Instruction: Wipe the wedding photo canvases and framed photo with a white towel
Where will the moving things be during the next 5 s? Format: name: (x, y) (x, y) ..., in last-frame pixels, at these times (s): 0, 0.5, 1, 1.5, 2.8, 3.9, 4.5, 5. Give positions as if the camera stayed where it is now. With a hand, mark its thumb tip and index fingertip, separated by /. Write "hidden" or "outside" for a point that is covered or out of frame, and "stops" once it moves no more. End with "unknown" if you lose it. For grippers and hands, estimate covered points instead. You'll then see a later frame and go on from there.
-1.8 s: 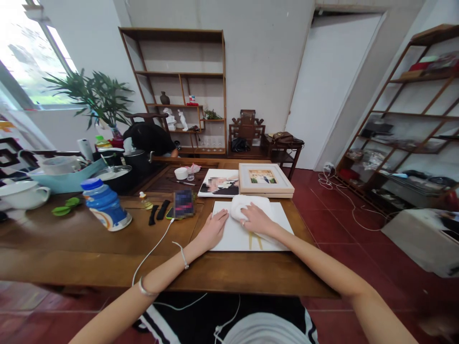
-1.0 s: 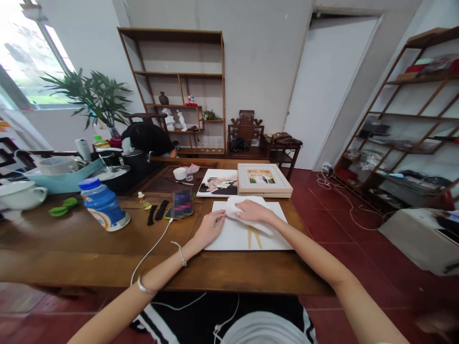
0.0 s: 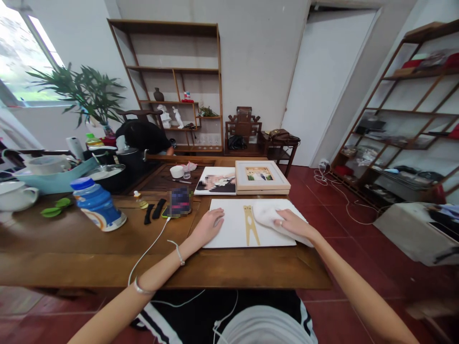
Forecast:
white towel: (280, 217) (273, 206) (284, 233) (274, 212) (254, 211) (254, 236) (248, 206) (244, 216)
right hand: (277, 222)/(272, 221) (273, 207)/(268, 207) (287, 242)/(279, 241) (274, 214)/(269, 215) (261, 233)/(245, 227) (246, 262)/(236, 251) (238, 227)/(232, 219) (239, 237)/(230, 229)

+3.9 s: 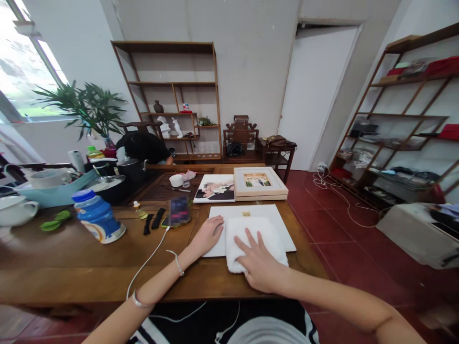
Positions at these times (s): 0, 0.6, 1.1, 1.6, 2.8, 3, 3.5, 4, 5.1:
white towel: (254, 243) (246, 212) (243, 223) (247, 237) (247, 215) (230, 210) (248, 209) (279, 236) (278, 224)
right hand: (247, 269)/(236, 259) (237, 234)/(232, 226) (238, 244)/(230, 236) (235, 262)/(228, 252) (238, 224)/(237, 225) (218, 214)/(219, 215) (239, 212)/(237, 212) (278, 250)/(272, 247) (274, 232)/(270, 230)

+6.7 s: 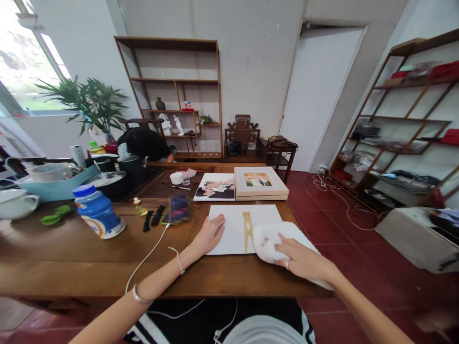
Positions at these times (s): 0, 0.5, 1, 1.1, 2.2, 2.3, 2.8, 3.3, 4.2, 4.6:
white towel: (283, 245) (269, 210) (276, 242) (273, 241) (250, 213) (249, 211) (251, 241) (245, 223) (235, 230) (248, 225)
left hand: (223, 227)/(229, 223) (223, 227)/(229, 222) (223, 227)/(229, 223) (223, 227)/(229, 223) (223, 227)/(229, 222) (223, 227)/(229, 222) (223, 227)/(230, 223) (223, 227)/(231, 221) (214, 213)/(215, 202) (225, 223)/(231, 223)
right hand: (278, 259)/(274, 259) (263, 214)/(260, 213) (271, 248)/(272, 251) (270, 247)/(271, 250) (243, 222)/(241, 221) (242, 221)/(239, 220) (243, 260)/(237, 255) (239, 243)/(233, 239) (224, 249)/(221, 246) (247, 236)/(246, 237)

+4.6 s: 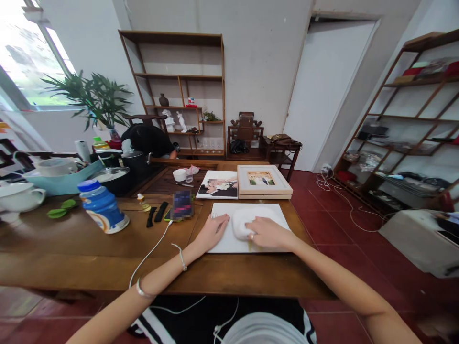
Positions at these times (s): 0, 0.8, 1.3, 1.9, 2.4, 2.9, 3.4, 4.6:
white towel: (251, 225) (245, 207) (279, 216) (274, 213) (281, 229) (273, 218) (259, 245) (250, 223)
right hand: (250, 236)/(249, 236) (236, 204)/(235, 208) (277, 221)/(272, 219) (272, 214)/(268, 217) (279, 235)/(277, 238) (268, 215)/(264, 217) (255, 267)/(250, 268) (243, 230)/(242, 230)

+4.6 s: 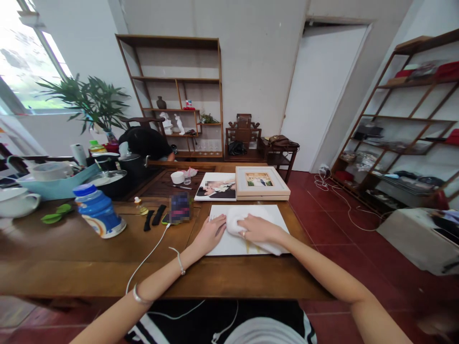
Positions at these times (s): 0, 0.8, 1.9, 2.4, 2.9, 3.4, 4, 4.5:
white towel: (248, 225) (252, 244) (245, 213) (246, 212) (281, 236) (273, 210) (279, 233) (251, 227)
right hand: (241, 232)/(241, 232) (245, 261)/(243, 260) (235, 211)/(234, 215) (243, 207)/(241, 211) (278, 242)/(276, 243) (270, 208)/(265, 209) (277, 236)/(275, 238) (245, 240)/(242, 242)

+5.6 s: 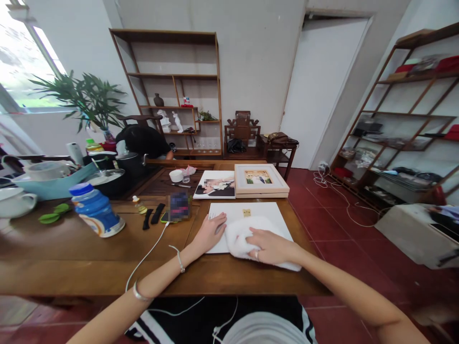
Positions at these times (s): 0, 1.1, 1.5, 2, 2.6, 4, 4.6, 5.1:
white towel: (254, 239) (246, 213) (230, 206) (261, 209) (278, 227) (255, 226) (250, 209) (253, 238)
right hand: (251, 254)/(249, 253) (244, 212)/(243, 215) (221, 205)/(221, 206) (259, 204)/(254, 206) (283, 233)/(280, 234) (249, 234)/(250, 238) (243, 208)/(242, 213) (246, 247)/(248, 248)

